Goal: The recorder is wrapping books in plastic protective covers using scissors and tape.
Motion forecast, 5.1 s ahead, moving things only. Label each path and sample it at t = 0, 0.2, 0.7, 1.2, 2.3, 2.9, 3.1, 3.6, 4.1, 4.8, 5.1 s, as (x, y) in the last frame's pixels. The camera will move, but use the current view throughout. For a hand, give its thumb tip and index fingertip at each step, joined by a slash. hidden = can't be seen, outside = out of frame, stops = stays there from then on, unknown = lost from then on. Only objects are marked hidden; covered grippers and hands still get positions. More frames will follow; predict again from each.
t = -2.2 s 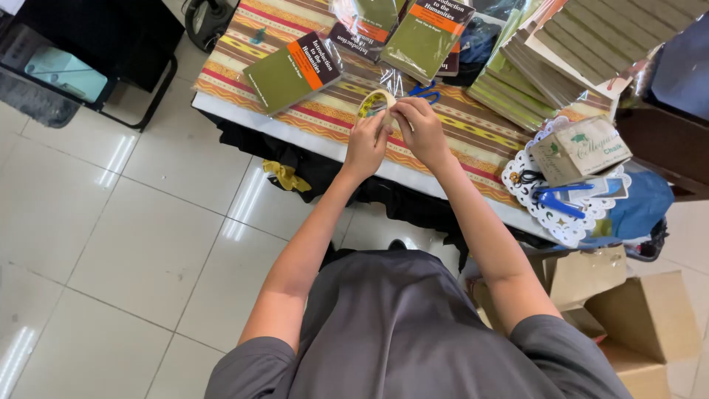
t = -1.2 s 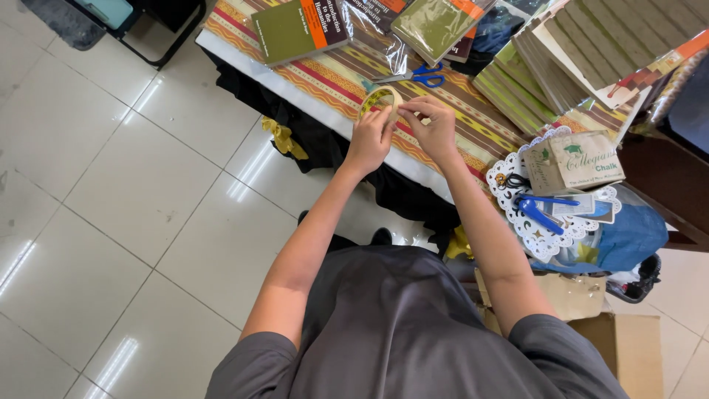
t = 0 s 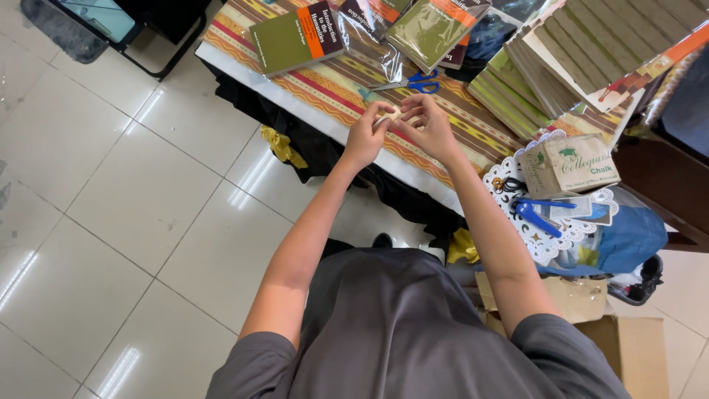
roll of clear tape with yellow core: (388, 116) (383, 122) (360, 136) (320, 149) (331, 155) (344, 182) (344, 185) (325, 165) (320, 145) (330, 152) (331, 156)
left hand: (389, 120)/(392, 111) (389, 124)/(391, 114) (356, 143)/(355, 144) (329, 144)/(323, 154) (341, 148)/(339, 142) (351, 166)/(350, 161) (350, 169)/(350, 165) (326, 151)/(328, 148) (322, 132)/(322, 134) (335, 133)/(333, 136) (333, 134)/(334, 138)
right hand: (395, 123)/(404, 104) (395, 119)/(398, 114) (374, 113)/(377, 111) (343, 115)/(346, 115) (360, 117)/(365, 118) (368, 138)/(373, 136) (366, 141)/(371, 139) (348, 125)/(354, 123) (341, 111)/(346, 108) (384, 90)/(391, 89) (463, 73)/(460, 53)

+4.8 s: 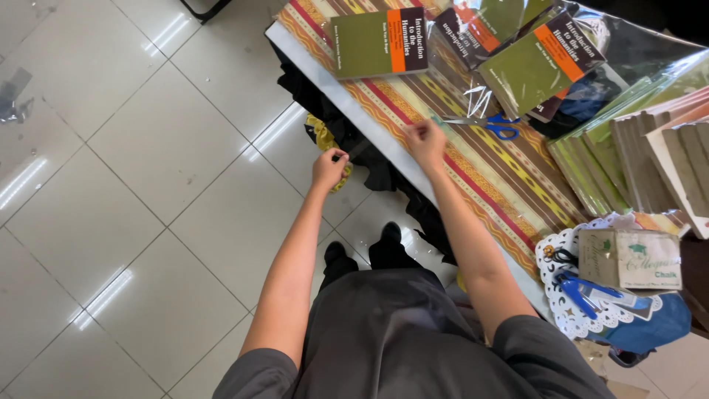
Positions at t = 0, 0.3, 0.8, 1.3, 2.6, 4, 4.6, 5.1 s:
roll of clear tape with yellow core: (339, 174) (339, 177) (343, 167) (344, 177) (321, 195) (344, 195) stops
blue-handled scissors: (486, 123) (486, 123) (473, 138) (400, 186) (385, 197) (447, 158) stops
left hand: (348, 156)/(345, 157) (346, 157)/(346, 159) (347, 145)/(347, 148) (349, 155)/(352, 156) (327, 175)/(330, 178) (356, 185)/(348, 186) (358, 181)/(353, 181) (353, 191)/(354, 182)
right hand: (408, 126)/(415, 127) (492, 130)/(495, 109) (478, 156)/(489, 147) (400, 200)/(410, 203) (385, 210)/(399, 210) (373, 164)/(377, 161) (378, 159)/(383, 158) (403, 157)/(415, 158)

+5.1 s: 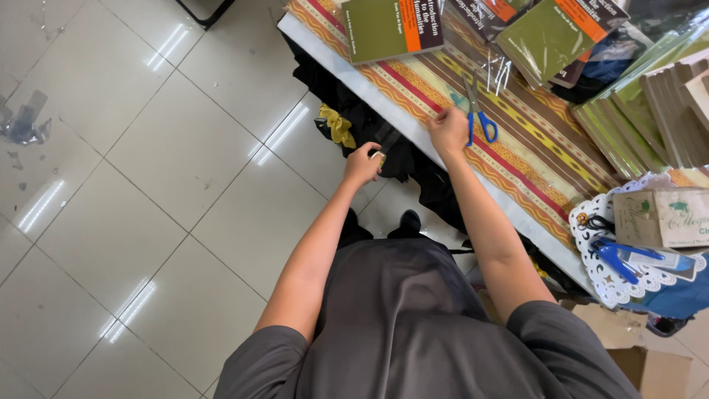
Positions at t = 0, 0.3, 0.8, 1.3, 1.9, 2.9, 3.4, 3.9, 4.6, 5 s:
roll of clear tape with yellow core: (376, 162) (370, 166) (372, 166) (377, 166) (368, 175) (380, 163) (378, 153) (373, 153) (370, 153) (371, 160)
blue-handled scissors: (475, 113) (472, 117) (456, 155) (416, 168) (423, 157) (470, 106) stops
right hand: (428, 119)/(441, 119) (466, 136)/(487, 128) (465, 164)/(469, 163) (420, 176)/(429, 187) (426, 172)/(436, 178) (392, 152)/(394, 148) (401, 130)/(404, 131) (402, 119)/(405, 117) (404, 120)/(426, 112) (466, 125)/(488, 110)

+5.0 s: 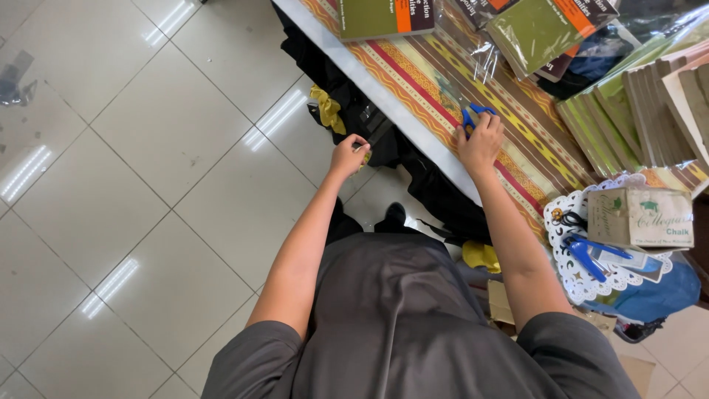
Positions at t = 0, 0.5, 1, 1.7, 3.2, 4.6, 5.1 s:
roll of clear tape with yellow core: (361, 156) (362, 163) (362, 165) (357, 166) (353, 151) (357, 113) (357, 128)
blue-handled scissors: (466, 109) (473, 122) (432, 162) (405, 165) (471, 109) stops
left hand: (368, 146)/(365, 146) (368, 147)/(369, 146) (367, 147)/(369, 145) (362, 147)/(365, 147) (363, 140)/(361, 140) (373, 110)/(355, 117) (366, 125)/(363, 120)
right hand: (458, 128)/(481, 114) (473, 143)/(489, 131) (436, 172)/(442, 178) (409, 173)/(419, 181) (363, 141)/(365, 137) (399, 93)/(399, 88) (391, 101)/(394, 78)

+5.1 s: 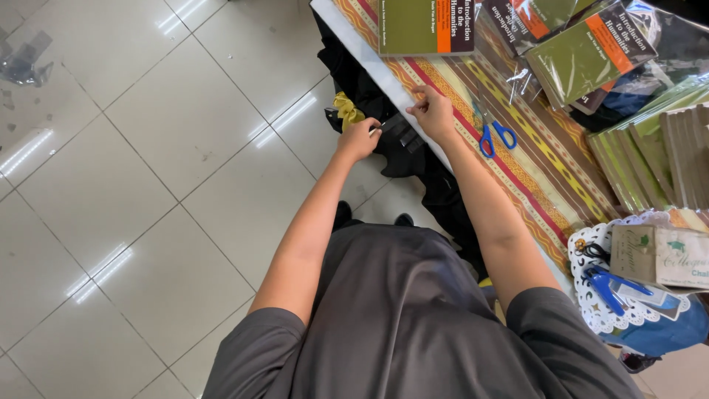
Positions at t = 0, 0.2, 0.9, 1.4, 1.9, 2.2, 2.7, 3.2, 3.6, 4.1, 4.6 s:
roll of clear tape with yellow core: (371, 133) (373, 133) (372, 135) (362, 142) (364, 146) (365, 146) (368, 150) (350, 156) (346, 145) (400, 146) (404, 149)
blue-handled scissors: (490, 125) (490, 125) (490, 125) (490, 125) (490, 148) (466, 164) (403, 182) (396, 180) (466, 132) (482, 123) (482, 123)
left hand: (380, 131)/(378, 126) (380, 131)/(378, 125) (380, 133)/(378, 128) (371, 138)/(371, 135) (371, 143)/(372, 137) (371, 140)/(372, 136) (374, 142)/(376, 140) (357, 147)/(360, 146) (354, 141)/(356, 139) (407, 141)/(409, 136) (409, 148)/(402, 139)
right hand: (408, 111)/(414, 88) (407, 109)/(416, 99) (407, 111)/(432, 99) (465, 117)/(477, 113) (479, 170)/(499, 164) (466, 178)/(467, 175) (400, 181)/(413, 193) (395, 183)/(406, 193) (460, 148)/(478, 147) (416, 142)/(417, 134) (416, 139)/(416, 138)

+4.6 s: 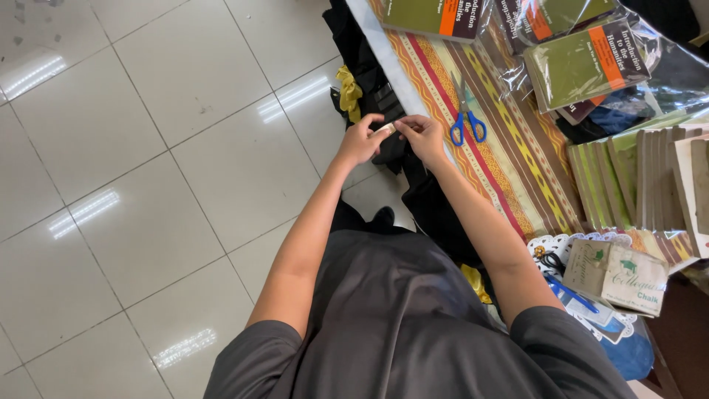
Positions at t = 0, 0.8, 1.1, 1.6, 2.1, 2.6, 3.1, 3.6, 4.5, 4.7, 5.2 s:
roll of clear tape with yellow core: (383, 132) (357, 95) (356, 100) (358, 103) (355, 104) (355, 104) (359, 101) (362, 104) (350, 107) (355, 109) (375, 127)
blue-handled scissors: (464, 114) (464, 114) (464, 114) (464, 114) (459, 120) (470, 124) (386, 134) (382, 123) (414, 110) (461, 102) (462, 98)
left hand: (387, 131)/(383, 121) (368, 92)/(356, 89) (366, 96)/(356, 93) (364, 98)/(364, 93) (357, 100)/(360, 93) (364, 101)/(365, 92) (367, 102)/(369, 96) (372, 99)/(373, 96) (359, 97)/(364, 95) (363, 98)/(368, 96) (380, 119)/(387, 117)
right hand: (397, 123)/(398, 123) (392, 77)/(397, 74) (390, 83)/(394, 79) (409, 85)/(415, 83) (455, 144)/(468, 140) (469, 151)/(479, 150) (389, 143)/(396, 162) (385, 130)/(389, 147) (409, 115)/(420, 127) (455, 121)/(480, 121) (394, 124)/(395, 123)

